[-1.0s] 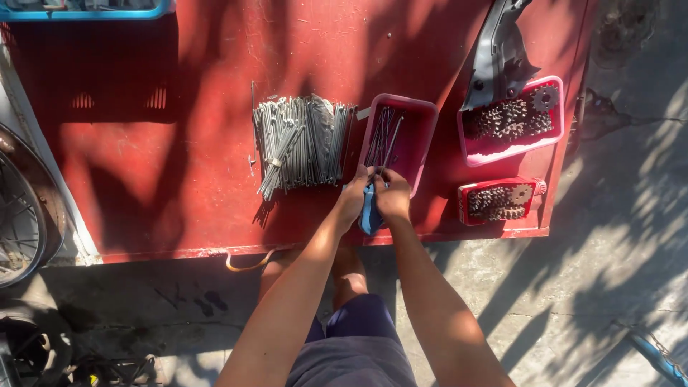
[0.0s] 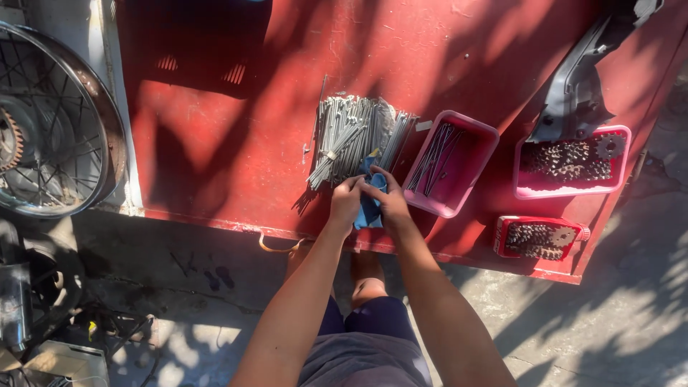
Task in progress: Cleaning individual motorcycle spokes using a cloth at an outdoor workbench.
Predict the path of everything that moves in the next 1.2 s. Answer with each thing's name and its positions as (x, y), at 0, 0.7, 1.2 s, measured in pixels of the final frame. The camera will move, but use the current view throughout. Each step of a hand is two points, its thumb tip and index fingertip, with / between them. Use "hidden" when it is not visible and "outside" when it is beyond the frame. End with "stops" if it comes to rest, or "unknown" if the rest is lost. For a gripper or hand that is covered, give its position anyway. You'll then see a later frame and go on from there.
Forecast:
blue cleaning cloth: (371, 200) (359, 191) (356, 196)
left hand: (362, 177)/(366, 176) (325, 162)/(322, 158) (333, 172)/(332, 165)
right hand: (360, 185)/(372, 167) (364, 161)/(367, 163) (343, 165)/(353, 161)

